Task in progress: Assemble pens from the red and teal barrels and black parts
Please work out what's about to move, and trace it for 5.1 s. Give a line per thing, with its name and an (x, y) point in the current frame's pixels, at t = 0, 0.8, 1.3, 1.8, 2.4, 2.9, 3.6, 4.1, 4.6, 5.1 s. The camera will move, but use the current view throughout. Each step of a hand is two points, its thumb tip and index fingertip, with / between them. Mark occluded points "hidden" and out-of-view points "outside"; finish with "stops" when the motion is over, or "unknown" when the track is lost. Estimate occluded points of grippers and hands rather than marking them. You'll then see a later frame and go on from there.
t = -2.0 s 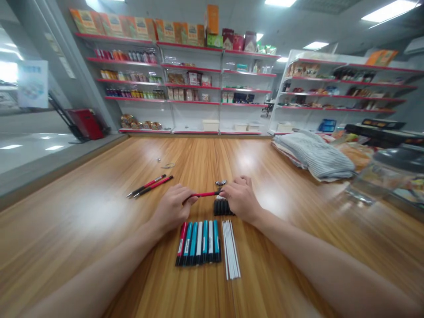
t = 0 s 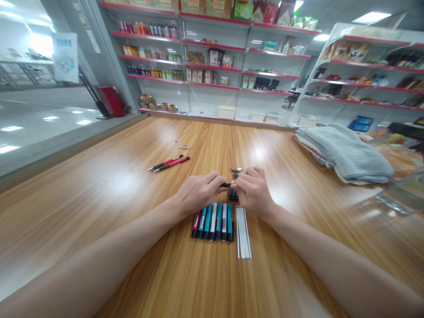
black pen grip: (225, 185) (225, 186) (225, 186) (225, 187) (225, 187) (225, 187) (219, 181) (218, 179) (210, 170) (216, 157)
silver pen tip: hidden hidden hidden hidden hidden (230, 187) (250, 172) (248, 175) (246, 161) (240, 161)
left hand: (225, 190)/(222, 185) (225, 191)/(217, 189) (224, 190)/(219, 189) (224, 191)/(221, 189) (225, 191)/(220, 189) (225, 193)/(223, 187) (217, 185)/(212, 185) (217, 184)/(212, 184) (212, 172)/(207, 177) (219, 158)/(216, 161)
right hand: (233, 184)/(238, 191) (231, 186)/(238, 192) (232, 185)/(238, 192) (231, 187)/(238, 192) (231, 188)/(236, 192) (232, 187)/(237, 192) (252, 171)/(250, 173) (253, 175)/(248, 175) (248, 160)/(246, 160) (243, 160)/(240, 159)

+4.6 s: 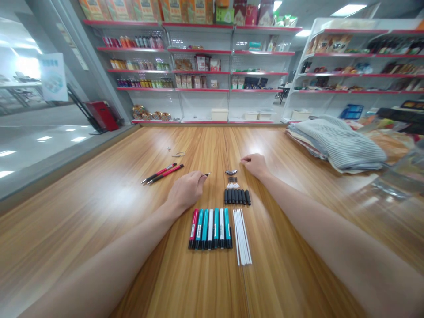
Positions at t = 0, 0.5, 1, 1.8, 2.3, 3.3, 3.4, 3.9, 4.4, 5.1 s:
black pen grip: (205, 176) (210, 162) (214, 166) stops
silver pen tip: (240, 162) (235, 163) (230, 167) (230, 169) (229, 168) hidden hidden hidden hidden hidden
left hand: (206, 178)/(202, 183) (213, 162)/(210, 166) (216, 168)/(213, 169) (216, 168)/(215, 169) (216, 168)/(217, 168) (216, 168)/(215, 170) (216, 168)/(216, 169) (216, 168)/(217, 168) (216, 170)/(217, 164) (217, 170)/(218, 160)
right hand: (243, 161)/(241, 161) (237, 161)/(235, 160) (235, 163)/(233, 163) (235, 162)/(231, 161) (234, 163)/(229, 160) (228, 165)/(228, 166) (228, 165)/(228, 165) (230, 160)/(226, 161) stops

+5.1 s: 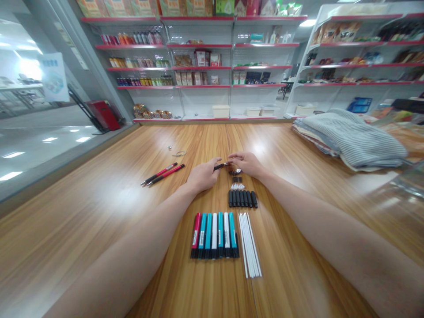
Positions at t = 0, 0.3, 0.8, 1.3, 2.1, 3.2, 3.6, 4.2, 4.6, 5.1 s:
left hand: (220, 170)/(221, 159) (220, 171)/(222, 160) (221, 172)/(224, 162) (221, 172)/(224, 163) (222, 172)/(226, 163) stops

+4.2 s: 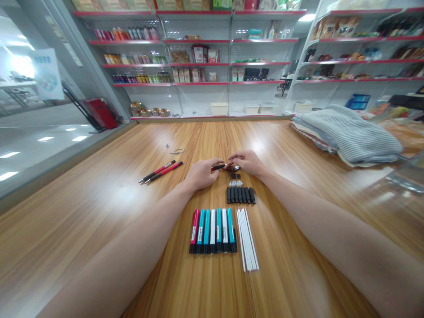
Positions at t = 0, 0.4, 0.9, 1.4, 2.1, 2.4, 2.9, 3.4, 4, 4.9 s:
red pen barrel: hidden hidden hidden (196, 163) (224, 182) stops
black pen grip: (217, 167) (217, 167) (217, 167) (205, 159) (232, 182) stops
left hand: (219, 170)/(225, 162) (219, 171)/(225, 163) (218, 170)/(225, 163) (205, 164)/(204, 162) (225, 188)/(228, 183) (225, 187)/(225, 186) stops
right hand: (233, 161)/(228, 161) (233, 161)/(227, 161) (233, 161)/(227, 160) (259, 154)/(256, 150) (239, 185)/(242, 192) (238, 184)/(238, 188) (238, 184)/(241, 188) (238, 186)/(238, 185) (238, 184)/(238, 184) (238, 184)/(237, 179)

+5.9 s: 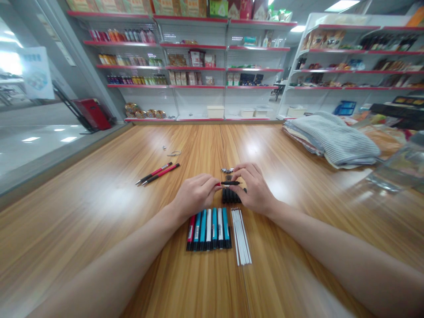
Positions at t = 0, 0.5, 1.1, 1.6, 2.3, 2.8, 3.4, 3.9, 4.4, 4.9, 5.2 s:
red pen barrel: (218, 184) (215, 184) hidden hidden (169, 195) (167, 197) (167, 197) (167, 196) (167, 197) (169, 195) (170, 195)
black pen grip: (231, 183) (231, 179) (232, 178) (231, 179) (244, 172) (255, 190) (251, 194) stops
small pen spring: hidden (221, 181) hidden hidden (213, 177) (210, 177) (211, 178) (211, 177) (211, 177) (213, 179) (215, 179)
white pen refill: hidden (218, 182) (220, 183) (221, 185) (209, 178) (207, 178) (208, 179) (208, 178) (208, 178) (210, 180) (212, 180)
left hand: (220, 188)/(218, 188) (217, 185)/(216, 188) (220, 187)/(219, 183) (221, 188)/(220, 184) (209, 181)/(204, 186) (207, 180)/(202, 186) (207, 181)/(203, 186) (207, 181)/(204, 187) (207, 181)/(203, 187) (209, 182)/(205, 188) (211, 183)/(206, 189)
right hand: (233, 185)/(233, 181) (236, 181)/(234, 178) (237, 180)/(235, 177) (236, 181)/(232, 179) (249, 169)/(248, 170) (249, 183)/(253, 184) (251, 188)/(247, 186) (253, 189)/(251, 189) (254, 193)/(249, 189) (253, 193)/(250, 189) (253, 189)/(249, 186)

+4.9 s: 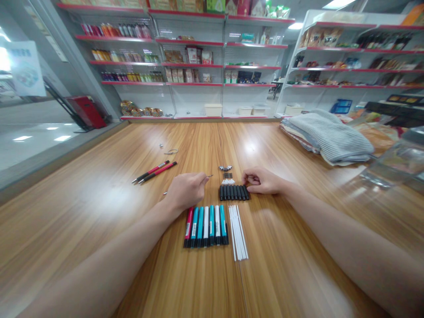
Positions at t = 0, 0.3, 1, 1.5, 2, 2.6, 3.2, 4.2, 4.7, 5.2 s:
red pen barrel: (166, 193) (167, 193) (166, 193) (165, 194) (165, 193) (165, 194) (164, 193) (166, 191) (173, 187) (174, 185)
small pen spring: (210, 177) (212, 177) (230, 176) (237, 172) (237, 173) (233, 175) (232, 175) (232, 175) hidden hidden
white pen refill: (207, 178) (210, 178) (214, 177) (206, 175) (206, 175) (206, 175) (206, 175) (208, 174) (219, 181) (221, 182)
left hand: (207, 180)/(202, 186) (209, 181)/(204, 187) (211, 182)/(211, 183) (205, 177)/(201, 182) (205, 178)/(201, 183) (206, 178)/(201, 184) (206, 178)/(202, 183) (207, 178)/(203, 183) (213, 186)/(215, 185) (214, 187)/(216, 184)
right hand: (250, 190)/(247, 186) (250, 187)/(246, 183) (234, 174)/(233, 177) (241, 172)/(238, 172) (242, 172)/(237, 172) (240, 176)/(234, 177) (243, 174)/(232, 168) (238, 175)/(230, 169) (227, 183)/(223, 182) (226, 186)/(224, 183)

